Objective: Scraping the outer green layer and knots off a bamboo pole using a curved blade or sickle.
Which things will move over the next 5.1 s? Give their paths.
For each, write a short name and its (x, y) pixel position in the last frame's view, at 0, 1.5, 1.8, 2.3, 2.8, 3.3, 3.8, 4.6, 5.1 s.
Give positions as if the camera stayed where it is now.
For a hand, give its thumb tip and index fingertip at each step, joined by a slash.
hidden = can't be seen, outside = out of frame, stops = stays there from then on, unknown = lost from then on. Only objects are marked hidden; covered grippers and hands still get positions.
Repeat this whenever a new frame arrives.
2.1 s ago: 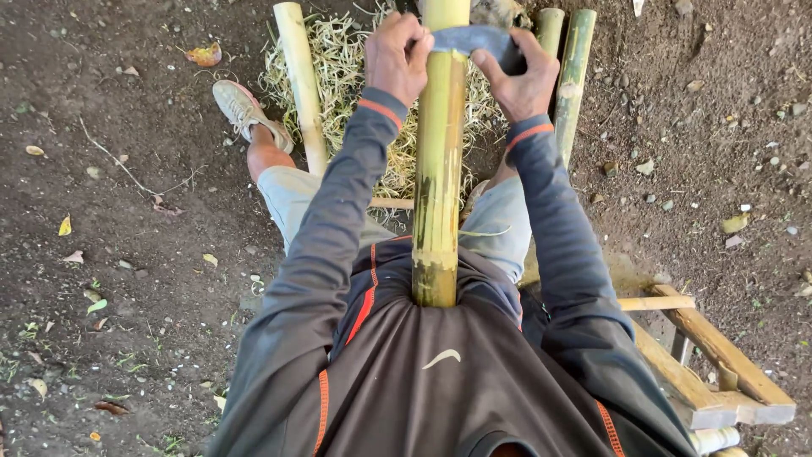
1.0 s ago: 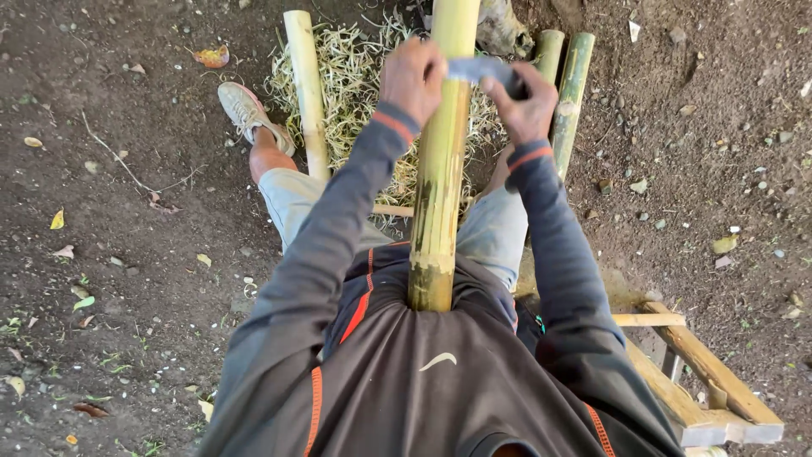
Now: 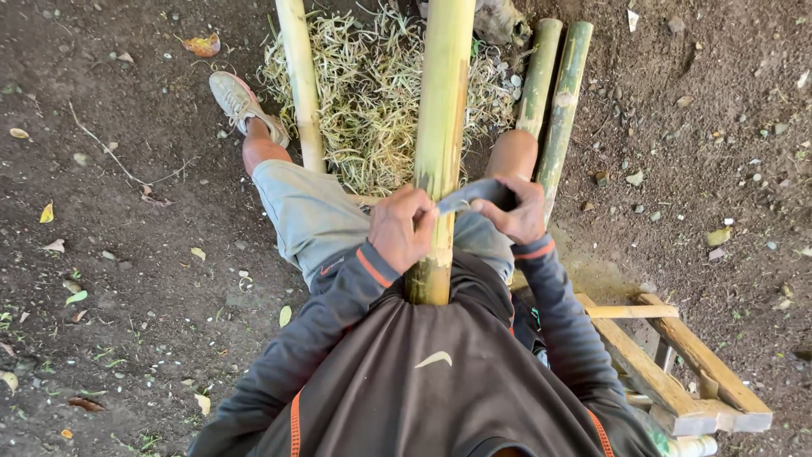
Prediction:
curved metal blade: (477, 192) (479, 146) (478, 53) (482, 68) (474, 130) (450, 132) (480, 40) (481, 92) (468, 143)
left hand: (431, 199)/(425, 203) (431, 161)/(421, 167) (435, 58)/(424, 62) (433, 73)/(421, 82) (456, 224)/(417, 173) (433, 219)/(415, 178) (418, 73)/(411, 51) (431, 99)/(418, 105) (420, 155)/(413, 160)
right hand: (476, 194)/(492, 180) (475, 161)/(493, 140) (480, 67)/(509, 53) (481, 81)/(510, 65) (479, 144)/(495, 131) (458, 146)/(480, 131) (485, 54)/(517, 45) (479, 109)/(511, 94) (468, 159)/(490, 142)

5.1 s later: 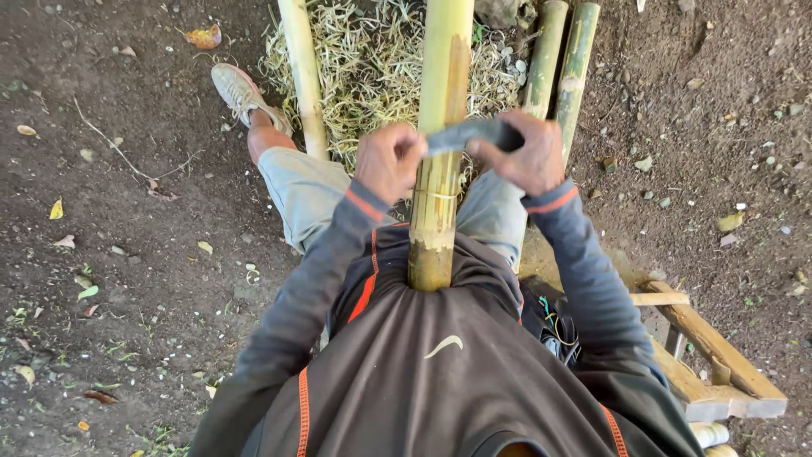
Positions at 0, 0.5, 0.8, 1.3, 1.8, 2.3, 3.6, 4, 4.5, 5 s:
curved metal blade: (472, 131) (481, 16) (480, 74) (475, 136) (478, 11) (479, 100) (486, 49) (477, 148) (484, 38) (483, 65)
left hand: (423, 145)/(415, 150) (435, 16)/(423, 21) (431, 81)/(417, 90) (427, 149)/(423, 154) (438, 8)/(427, 7) (434, 100)/(423, 107) (446, 44)/(434, 45) (435, 151)/(424, 159) (442, 36)/(431, 41) (438, 66)/(424, 75)
right hand: (472, 147)/(494, 130) (481, 30)/(512, 15) (480, 89)/(509, 75) (473, 150)/(492, 129) (476, 25)/(510, 21) (478, 112)/(508, 98) (486, 64)/(511, 62) (475, 158)/(499, 148) (483, 52)/(513, 47) (483, 76)/(512, 71)

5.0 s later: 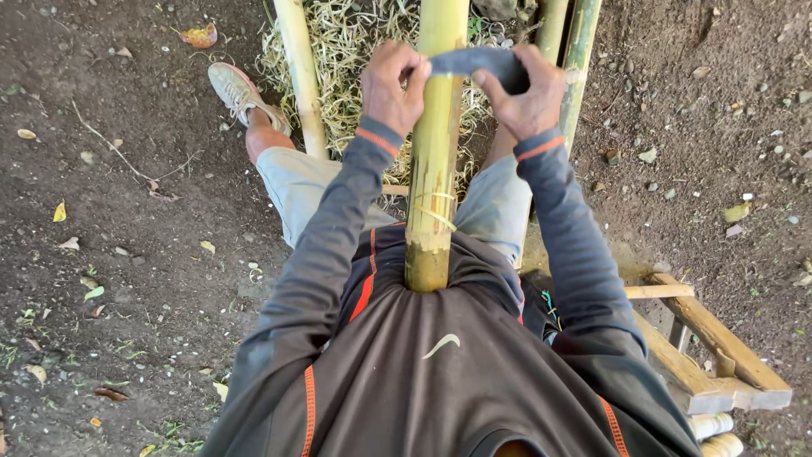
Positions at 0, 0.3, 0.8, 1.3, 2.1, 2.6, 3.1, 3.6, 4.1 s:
curved metal blade: (475, 60) (474, 93) (472, 69) (490, 120) (470, 57) (459, 6) (468, 66) (462, 102) hidden
left hand: (427, 63)/(413, 72) (425, 111)/(415, 118) (421, 78)/(411, 87) (448, 198)/(407, 144) (436, 184)/(405, 140) (418, 8)/(406, 6) (423, 81)/(418, 79) (416, 121)/(410, 123) unknown
right hand: (475, 72)/(506, 66) (474, 110)/(499, 97) (475, 82)/(507, 64) (503, 132)/(516, 131) (482, 69)/(515, 67) (473, 15)/outside (476, 86)/(507, 67) (466, 120)/(489, 102) unknown

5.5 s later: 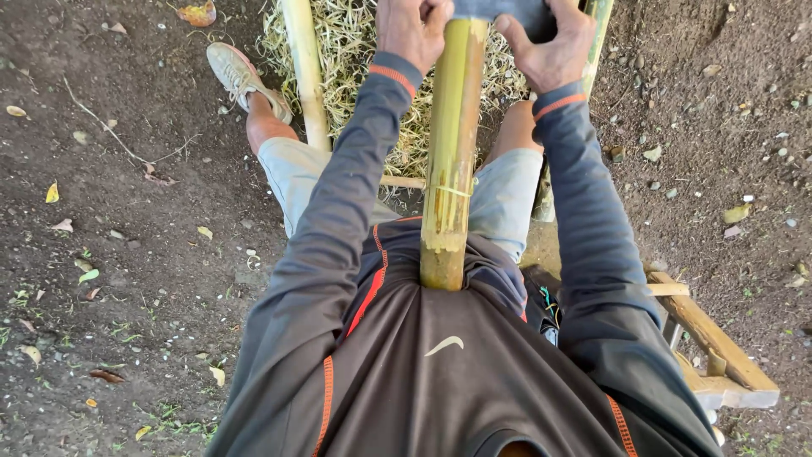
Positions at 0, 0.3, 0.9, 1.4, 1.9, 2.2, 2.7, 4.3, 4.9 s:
curved metal blade: (495, 8) (487, 77) (495, 23) (486, 42) (483, 186) (490, 101) (500, 12) (499, 20) (492, 141)
left hand: (448, 1)/(432, 7) (440, 83)/(425, 93) (453, 16)/(440, 24) (446, 38)/(430, 44) (438, 191)/(427, 196) (447, 103)/(440, 111) unknown
right hand: (503, 20)/(531, 6) (490, 89)/(520, 74) (496, 44)/(524, 46) (488, 54)/(519, 48) (485, 185)/(508, 175) (491, 113)/(511, 105) (503, 25)/(521, 15) (503, 33)/(531, 27) (494, 153)/(518, 143)

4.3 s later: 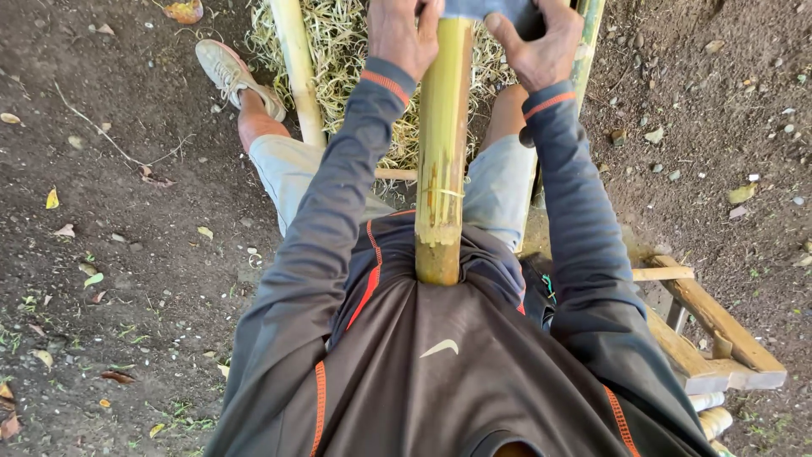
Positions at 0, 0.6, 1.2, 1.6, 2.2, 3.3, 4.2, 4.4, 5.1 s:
curved metal blade: (485, 6) (482, 133) (495, 139) (503, 108) outside (478, 109) outside (473, 30) (461, 123)
left hand: (437, 7)/(424, 10) (435, 146)/(423, 154) (452, 208)/(418, 153) (445, 208)/(420, 159) outside (428, 111)/(418, 113) outside (422, 35)/(410, 45) (412, 140)/(405, 142)
right hand: (490, 20)/(519, 13) (485, 145)/(510, 134) (507, 152)/(514, 154) (514, 129)/(525, 139) outside (477, 117)/(522, 116) outside (475, 48)/(522, 43) (462, 141)/(505, 134)

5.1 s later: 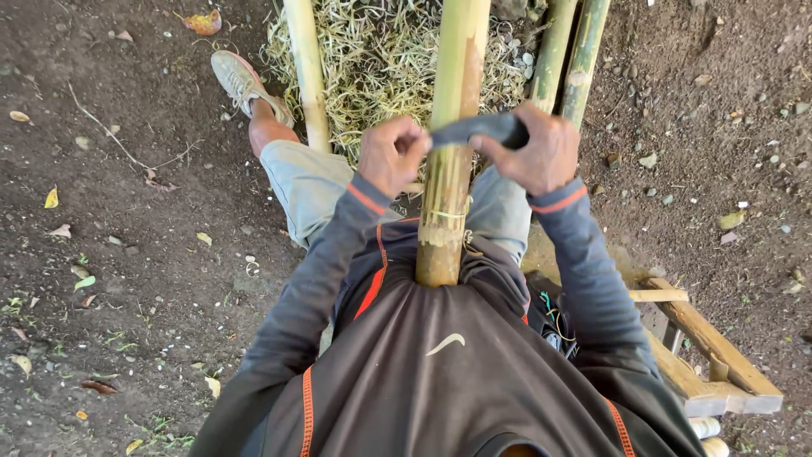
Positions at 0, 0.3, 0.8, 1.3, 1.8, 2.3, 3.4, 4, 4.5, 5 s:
curved metal blade: (475, 128) (472, 127) (489, 30) (488, 45) (474, 177) (487, 13) (483, 36) (478, 145) (493, 53) (494, 3)
left hand: (428, 142)/(421, 144) (424, 140)/(414, 146) (444, 26)/(435, 33) (439, 46)/(427, 55) (427, 189)/(419, 193) (448, 9)/(436, 12) (437, 32)/(428, 39) (431, 154)/(421, 160) (458, 40)/(446, 47) unknown
right hand: (474, 144)/(514, 140) (472, 136)/(513, 127) (484, 39)/(528, 46) (485, 59)/(525, 62) (474, 182)/(498, 171) (483, 28)/(521, 39) (478, 47)/(521, 53) (477, 155)/(512, 146) (492, 67)/(522, 79) (495, 16)/(523, 32)

